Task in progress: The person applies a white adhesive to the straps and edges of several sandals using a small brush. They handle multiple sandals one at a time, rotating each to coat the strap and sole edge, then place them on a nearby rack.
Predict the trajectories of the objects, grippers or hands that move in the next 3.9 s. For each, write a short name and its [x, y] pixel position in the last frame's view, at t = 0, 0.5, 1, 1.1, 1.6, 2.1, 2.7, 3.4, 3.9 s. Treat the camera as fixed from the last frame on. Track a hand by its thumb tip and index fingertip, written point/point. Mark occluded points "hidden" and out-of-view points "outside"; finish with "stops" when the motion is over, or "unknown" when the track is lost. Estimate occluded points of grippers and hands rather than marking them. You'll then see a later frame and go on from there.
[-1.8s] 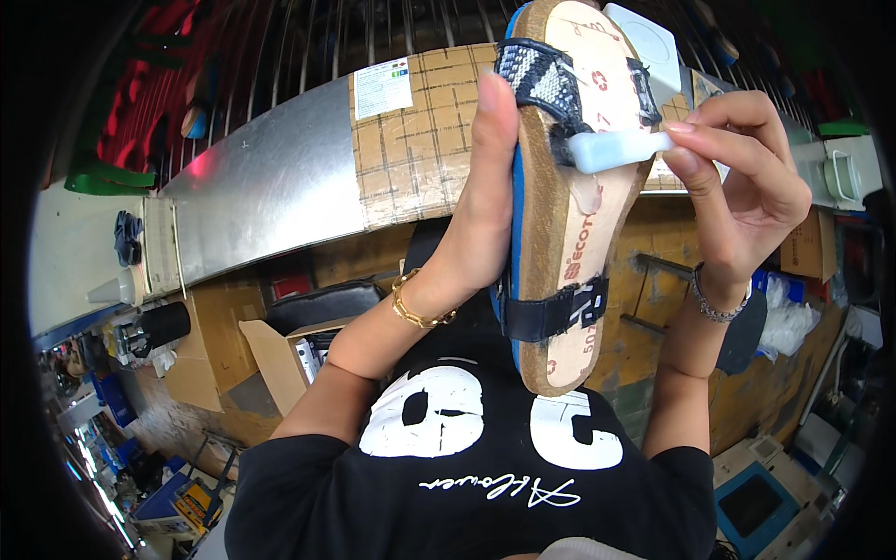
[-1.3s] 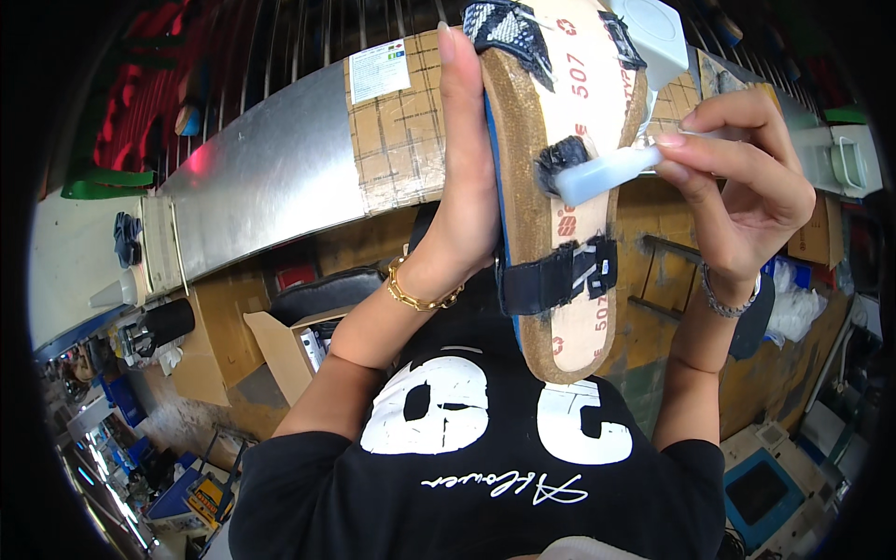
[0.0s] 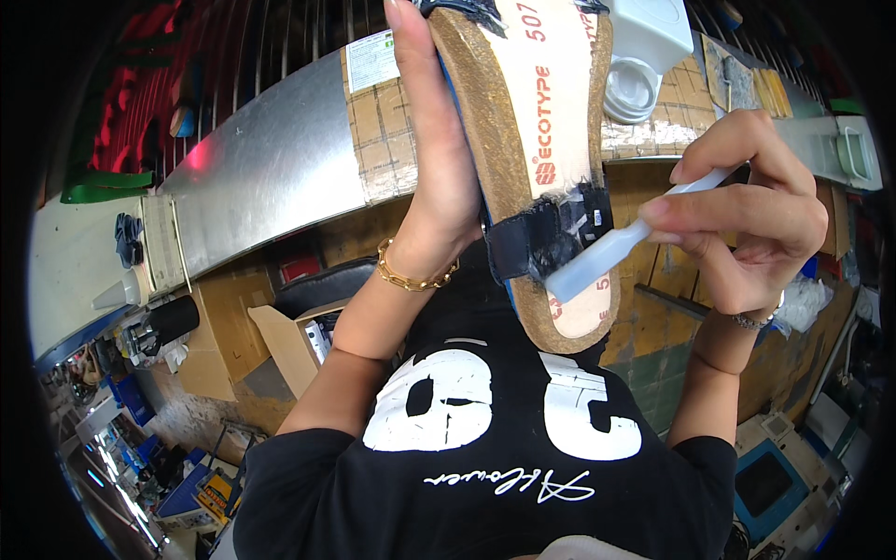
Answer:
cork sandal on blue last: [532, 140] [494, 117] [453, 101] [453, 100] [468, 99] [497, 129] [514, 151] [491, 119] [475, 111]
pale blue toothbrush with black bristles: [633, 235] [603, 112] [619, 193] [617, 199] [615, 242] [593, 235] [588, 230] [610, 224] [580, 122]
left hand: [356, 40]/[540, 11] [340, 25]/[480, 0] [266, 83]/[366, 3] [264, 85]/[363, 5] [308, 41]/outside outside outside/[561, 7] outside/[524, 8] [387, 21]/[494, 31]
right hand: [666, 243]/[660, 206] [628, 104]/[621, 85] [637, 200]/[641, 175] [638, 212]/[638, 187] [631, 229]/[624, 190] [604, 233]/[604, 207] [598, 233]/[598, 210] [625, 226]/[621, 206] [598, 133]/[599, 109]

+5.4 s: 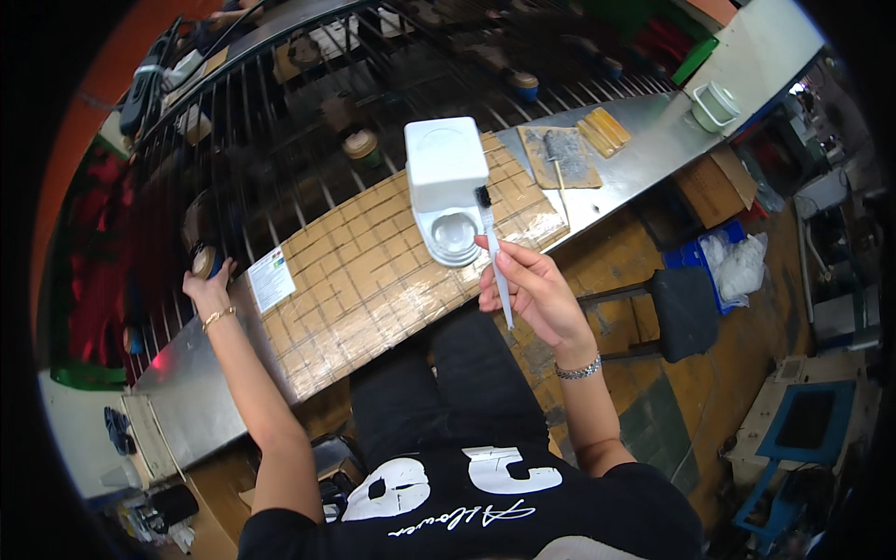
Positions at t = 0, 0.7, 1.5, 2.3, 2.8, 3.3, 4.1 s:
cork sandal on blue last: [206, 249] [190, 265] stops
pale blue toothbrush with black bristles: [494, 255] [579, 138] [575, 161] [582, 185] [616, 181] [584, 153] [595, 189]
left hand: [188, 268]/[208, 259] [549, 192]/[544, 155] [553, 188]/[546, 174] stops
right hand: [503, 256]/[475, 242] [586, 152]/[581, 133] [578, 178]/[579, 178] [585, 203]/[585, 202] [628, 189]/[613, 176] [590, 160]/[587, 152] [600, 198]/[599, 189]

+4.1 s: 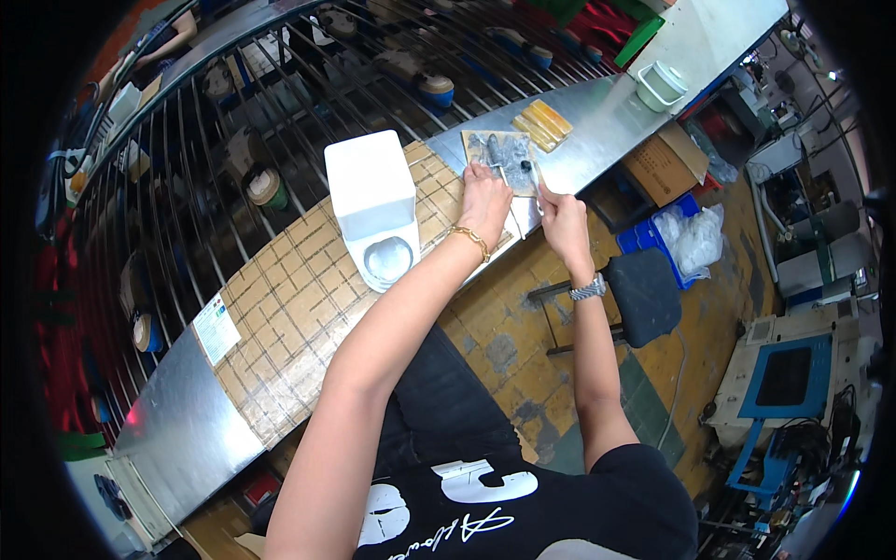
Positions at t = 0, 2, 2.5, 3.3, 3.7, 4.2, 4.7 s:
cork sandal on green last: [260, 178] [260, 178] [260, 178] [260, 178] [224, 170] [221, 306] [215, 327]
pale blue toothbrush with black bristles: [538, 188] [519, 188] [533, 206] [497, 243] [450, 269] [430, 243] [418, 248]
left hand: [492, 194]/[485, 184] [491, 198]/[486, 190] [489, 193]/[486, 185] [295, 177]/[287, 168] [272, 177]/[238, 173] [179, 288]/[218, 263] [281, 341]/[264, 314]
right hand: [544, 197]/[542, 187] [527, 205]/[526, 200] [543, 219]/[538, 204] [501, 242]/[473, 233] [459, 274]/[445, 266] [452, 248]/[447, 236] [438, 250]/[431, 239]

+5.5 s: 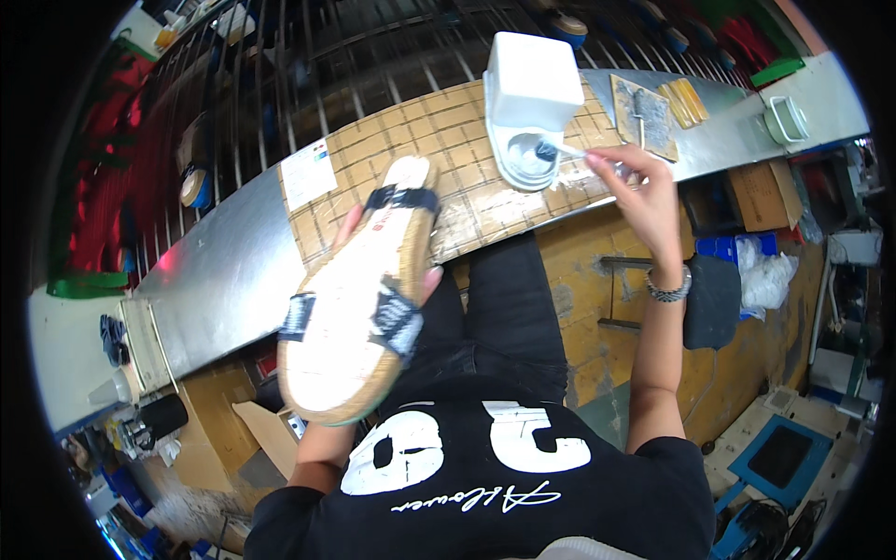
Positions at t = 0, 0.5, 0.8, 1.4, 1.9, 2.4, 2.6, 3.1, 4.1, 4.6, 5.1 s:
cork sandal on green last: [361, 291] [489, 238] [499, 251] [507, 258] [508, 264] [501, 268] [480, 243] [493, 245] [481, 263] [465, 261] [444, 277]
pale blue toothbrush with black bristles: [577, 153] [596, 208] [600, 161] [622, 194] [622, 217] [617, 245] [594, 246] [597, 215] [600, 249] [568, 325] [520, 351]
left hand: [436, 270]/[357, 201] [452, 242]/[414, 175] [437, 248]/[380, 185] [447, 269]/[389, 194] [443, 270]/[383, 194] [444, 254]/[384, 186] [429, 235]/[367, 180] [429, 244]/[366, 181] [467, 246]/[390, 168] [450, 205]/[365, 144] [432, 216]/[345, 162]
right hand: [594, 160]/[591, 151] [603, 215]/[610, 184] [624, 181]/[630, 148] [640, 201]/[645, 170] [635, 225]/[640, 191] [628, 240]/[628, 197] [608, 236]/[606, 204] [624, 244]/[637, 211] [604, 255]/[610, 224] [570, 330]/[579, 315] [554, 364]/[540, 335]

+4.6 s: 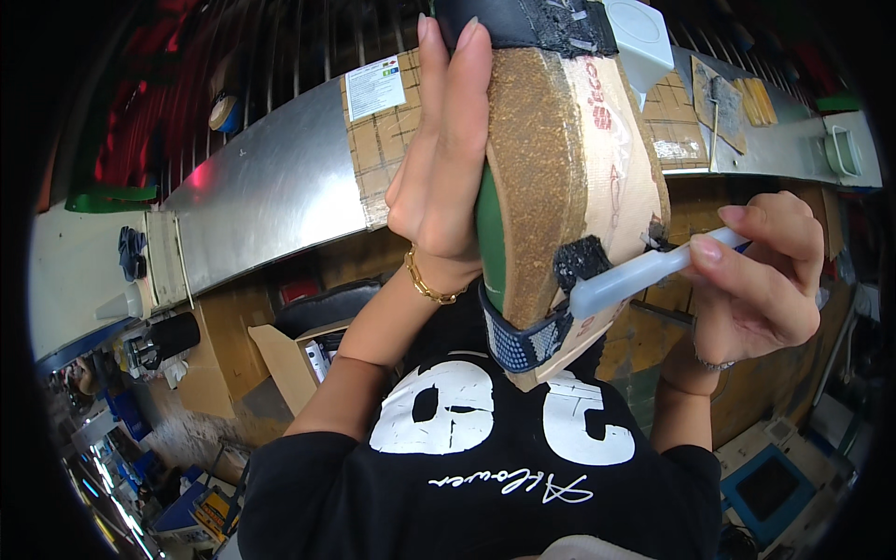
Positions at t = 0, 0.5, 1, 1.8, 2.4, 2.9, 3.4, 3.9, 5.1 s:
cork sandal on green last: [567, 175] [545, 185] [525, 165] [529, 142] [534, 141] [538, 148] [523, 132] [504, 112] [474, 174]
pale blue toothbrush with black bristles: [669, 262] [627, 275] [626, 36] [643, 162] [631, 215] [649, 215] [639, 191] [606, 276] [618, 263]
left hand: [548, 122]/[480, 32] [528, 129]/[455, 43] [503, 121]/[431, 38] [531, 96]/[424, 18] [534, 99]/[436, 13] [513, 87]/[445, 4] [524, 92]/[428, 10] [489, 85]/[410, 14] [457, 108]/[466, 51]
right hand: [666, 271]/[687, 250] [657, 298]/[658, 257] [647, 56]/[644, 33] [650, 182]/[667, 149] [637, 228]/[649, 185] [635, 224]/[664, 194] [641, 201]/[651, 160] [598, 279]/[607, 261] [619, 248]/[630, 225]

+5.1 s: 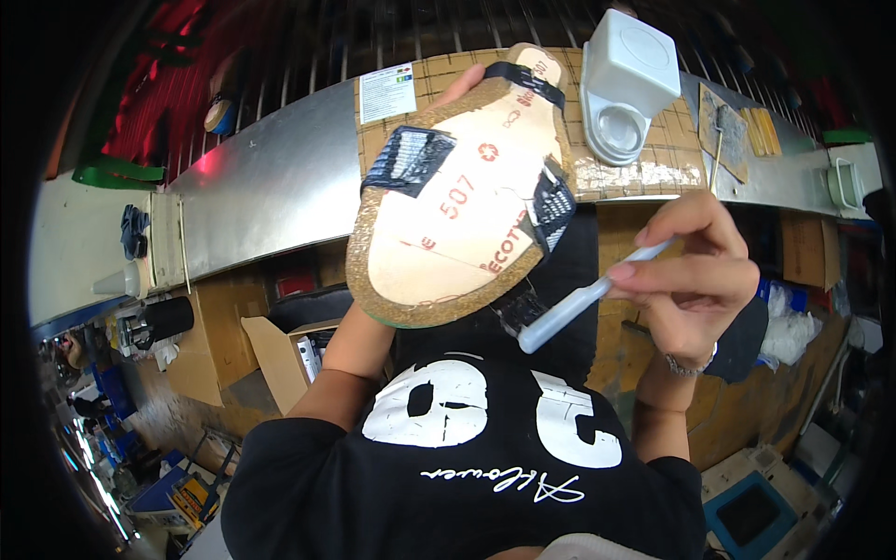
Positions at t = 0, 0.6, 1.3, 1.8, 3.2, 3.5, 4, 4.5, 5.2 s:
cork sandal on green last: [469, 189] [438, 141] [452, 184] [555, 195] [565, 204] [524, 189] [537, 188] [553, 209] [529, 202]
pale blue toothbrush with black bristles: [599, 287] [668, 149] [662, 146] [634, 165] [660, 227] [631, 172] [633, 147] [639, 132] [610, 219]
left hand: [456, 124]/[472, 67] [339, 152]/[393, 98] [373, 116]/[476, 115] [448, 127]/[575, 138] [439, 145]/[590, 172] [387, 86]/[557, 84] [429, 101]/[569, 126] [430, 88]/[567, 89] [406, 74]/[543, 67]
right hand: [602, 273]/[613, 252] [678, 159]/[680, 149] [670, 151]/[667, 150] [641, 179]/[656, 150] [666, 211]/[675, 173] [632, 175]/[644, 144] [652, 177]/[668, 150] [647, 143]/[650, 112] [629, 223]/[628, 198]

